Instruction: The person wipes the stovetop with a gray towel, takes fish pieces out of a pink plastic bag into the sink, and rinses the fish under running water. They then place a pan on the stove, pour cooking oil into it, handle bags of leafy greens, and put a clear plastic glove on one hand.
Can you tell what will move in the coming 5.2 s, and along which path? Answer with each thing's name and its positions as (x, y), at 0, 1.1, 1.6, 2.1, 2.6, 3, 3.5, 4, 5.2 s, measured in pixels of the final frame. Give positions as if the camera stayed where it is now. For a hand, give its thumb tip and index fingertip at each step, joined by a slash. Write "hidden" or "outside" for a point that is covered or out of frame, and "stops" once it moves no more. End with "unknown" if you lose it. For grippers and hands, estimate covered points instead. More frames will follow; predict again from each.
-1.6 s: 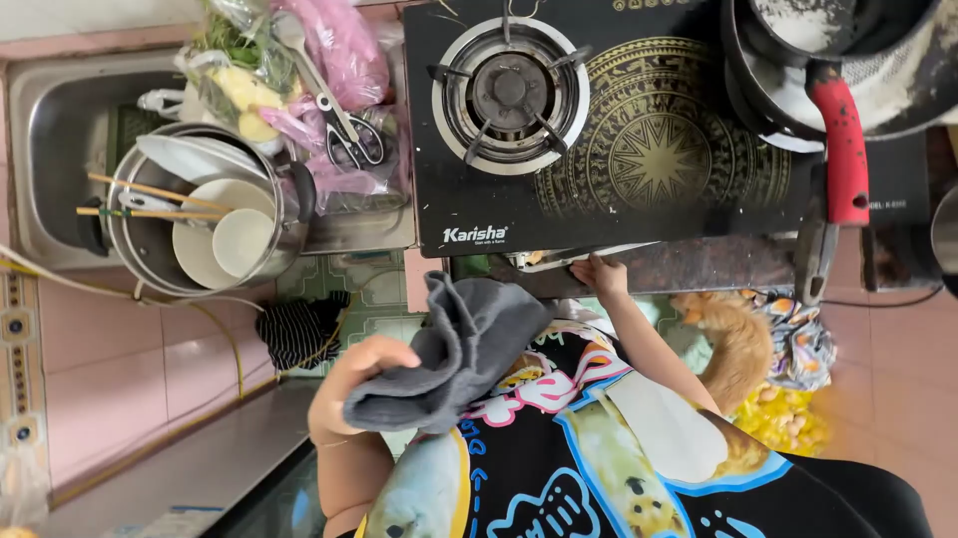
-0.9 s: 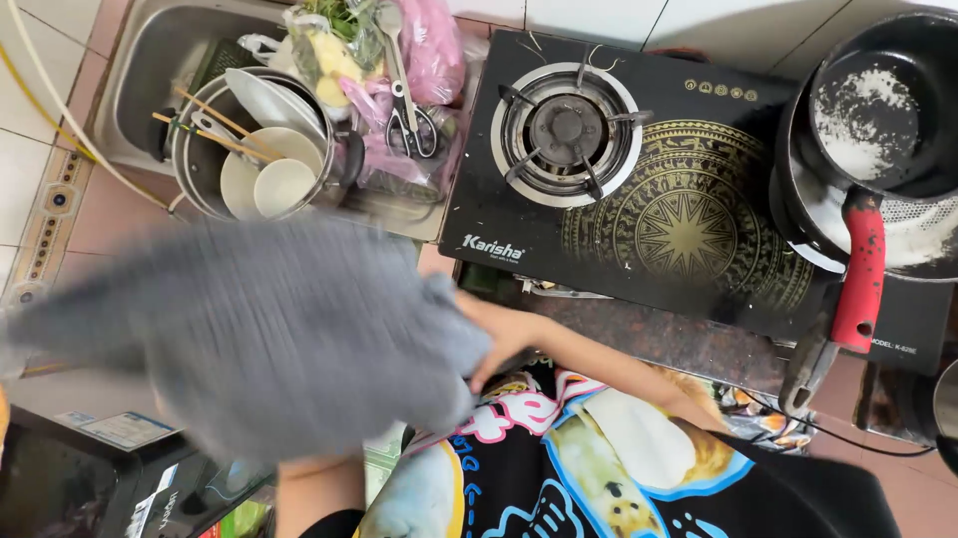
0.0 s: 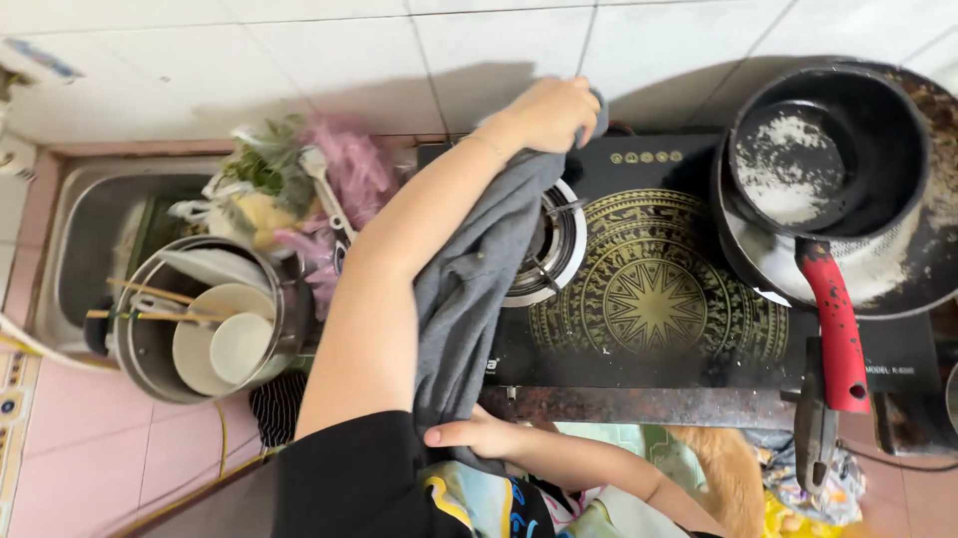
gray towel: (472, 276) (393, 401) (398, 384) (453, 412) (422, 391) (493, 377) (528, 393) (652, 374) (807, 472)
left hand: (568, 131)/(582, 140) (437, 261)/(431, 265) (418, 246)/(414, 209) (556, 345)/(519, 289) (449, 289)/(402, 256) (563, 279)/(526, 232) (556, 317)/(522, 260) (680, 296)/(664, 236) (829, 403)/(850, 350)
right hand: (433, 435)/(412, 401) (403, 528)/(383, 512) (394, 530)/(377, 515) (399, 536)/(392, 533) outside/(391, 529) (448, 503)/(431, 473) (580, 470)/(549, 431) (720, 461)/(699, 452) outside

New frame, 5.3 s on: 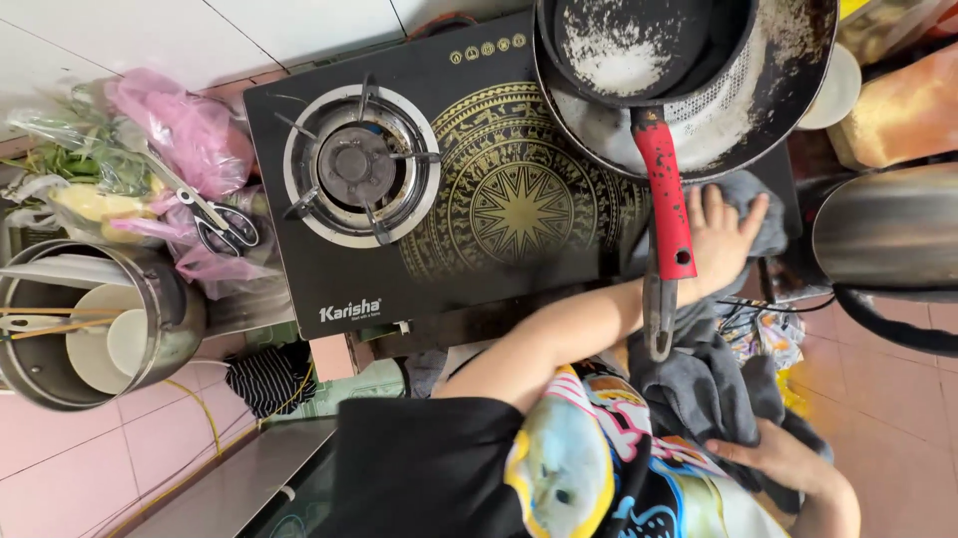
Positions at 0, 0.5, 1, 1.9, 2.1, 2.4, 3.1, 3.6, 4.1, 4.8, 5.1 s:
gray towel: (704, 336) (695, 338) (592, 293) (560, 281) (473, 336) (398, 364) (304, 320) (275, 296) stops
steel pot holding dishes and chopsticks: (90, 324) (90, 324) (90, 324) (90, 324) (90, 324) (90, 324) (90, 324) (90, 324) (90, 324) (8, 291) (33, 194)
left hand: (741, 236)/(763, 192) (770, 264)/(777, 255) (513, 238)/(521, 204) (492, 283)/(499, 254) (400, 348)/(405, 325) (322, 387)/(325, 369) (219, 326)/(219, 331) (144, 387)/(160, 366) outside outside outside
right hand: (707, 448)/(721, 444) (695, 442)/(694, 420) (652, 364)/(668, 349) (609, 317)/(631, 298) (524, 330)/(529, 301) (434, 347)/(433, 327) (366, 362)/(366, 352) (299, 338)/(305, 335) (99, 243)/(127, 248) (82, 241)/(106, 263) (126, 133)/(129, 152)

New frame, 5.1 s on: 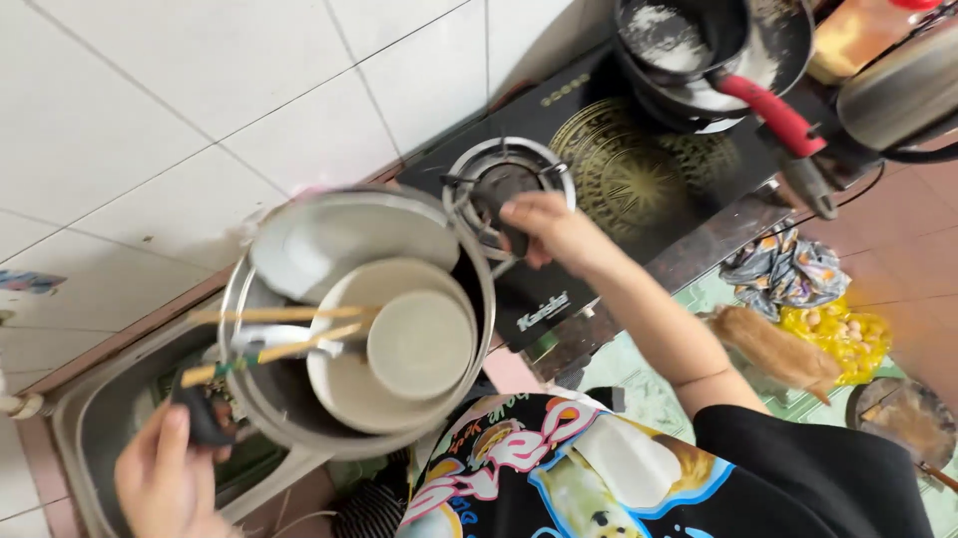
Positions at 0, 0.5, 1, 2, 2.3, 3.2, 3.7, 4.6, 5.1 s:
steel pot holding dishes and chopsticks: (359, 321) (513, 164) (503, 158) (574, 97) stops
black saucepan with red handle: (681, 33) (681, 33) (681, 33) (526, 65) (481, 74) (369, 382) stops
clear bag of leafy greens: (281, 281) (281, 281) (281, 281) (281, 281) (281, 281) (281, 281) (334, 254) (226, 300) (317, 408)
left hand: (177, 415)/(196, 397) (387, 218)/(389, 207) (384, 230)/(383, 216) (396, 348)/(400, 336) (520, 388)/(523, 363) (387, 401)/(389, 391) (297, 265)/(289, 248) (237, 289)/(218, 295) (347, 378)/(323, 385)
right hand: (508, 209)/(499, 229) (647, 70)/(629, 90) (656, 52)/(655, 55) unknown

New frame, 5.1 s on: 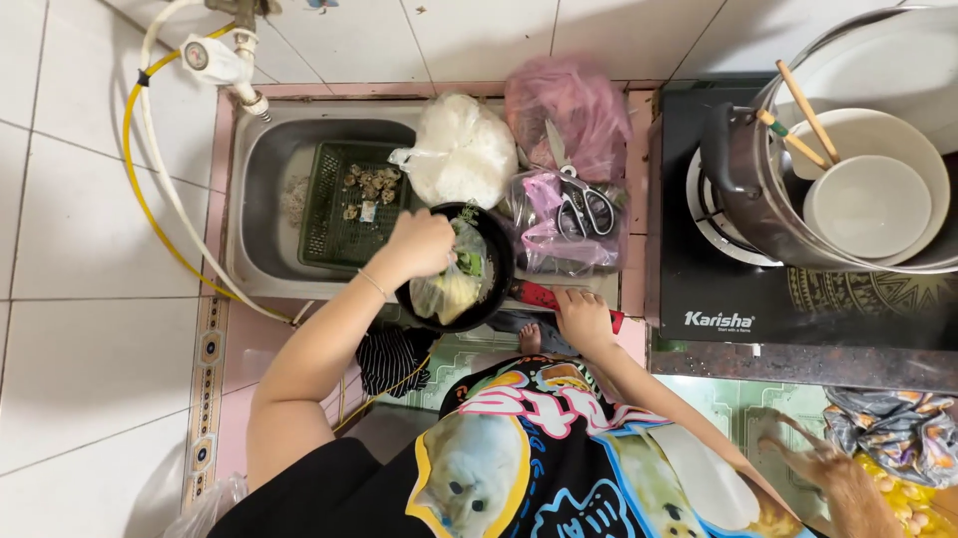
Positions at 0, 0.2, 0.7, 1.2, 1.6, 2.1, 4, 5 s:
black and white kitchen scissors: (578, 194) (578, 194) (580, 222) (577, 207) (517, 245) (525, 248) stops
large pink plastic bag: (569, 117) (569, 117) (569, 117) (569, 117) (569, 117) (572, 114) (575, 89) (580, 94)
left hand: (453, 260)/(431, 251) (474, 269)/(475, 242) (569, 206)/(585, 202) (563, 204)/(568, 199) (517, 239)/(516, 236) (555, 120)/(557, 121) outside (523, 191)/(518, 157)
right hand: (561, 312)/(557, 288) (563, 312)/(557, 289) (561, 329)/(566, 297) (565, 330)/(570, 297) (567, 326)/(573, 292) (571, 323)/(579, 295) (613, 88)/(622, 90) outside/(651, 0)

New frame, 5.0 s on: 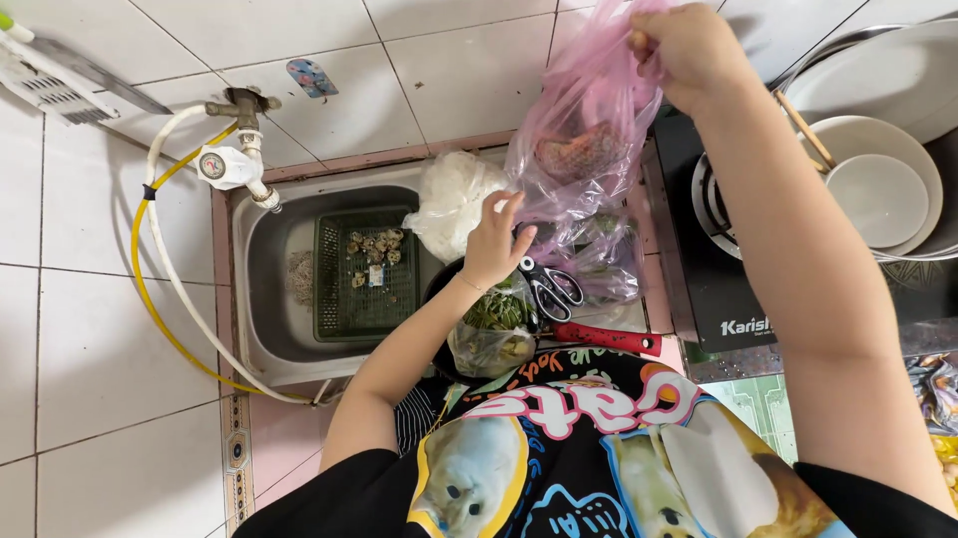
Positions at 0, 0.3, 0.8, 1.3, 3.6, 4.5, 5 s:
large pink plastic bag: (584, 134) (597, 131) (583, 125) (612, 108) (582, 185) stops
pink plastic bag of fish pieces: hidden hidden hidden hidden (351, 197) (314, 287) (312, 302)
white faucet knob: (219, 167) (219, 167) (219, 167) (219, 167) hidden (199, 189) (199, 189)
left hand: (536, 228)/(524, 196) (598, 242)/(589, 204) (578, 232)/(589, 216) (497, 163)/(512, 161) unknown
right hand: (637, 16)/(634, 32) (639, 10)/(643, 26) outside/(649, 3) outside/(768, 12) (359, 137)/(368, 158) (293, 272)/(306, 269) (301, 289)/(267, 270)

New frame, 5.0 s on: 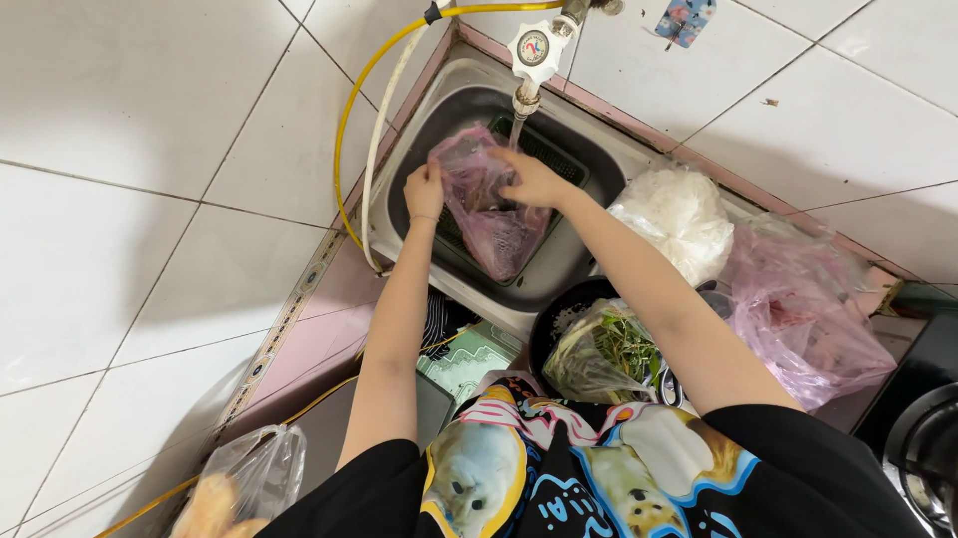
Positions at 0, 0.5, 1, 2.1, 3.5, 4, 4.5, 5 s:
pink plastic bag of fish pieces: (491, 206) (513, 201) (512, 194) (495, 211) (498, 200) (498, 226) (508, 196) (500, 189)
left hand: (440, 159)/(444, 170) (475, 167)/(488, 153) (442, 149)/(452, 139) (442, 140)/(435, 154) (441, 221)/(442, 235) (467, 189)/(472, 214) (479, 156)/(474, 171) (497, 242)/(491, 257)
right hand: (500, 193)/(485, 150) (495, 268)/(488, 254) (494, 282)/(501, 278) (551, 238)/(541, 238) (538, 252)/(541, 235) (546, 205)/(548, 201) (492, 262)/(519, 252) (513, 246)/(517, 244)

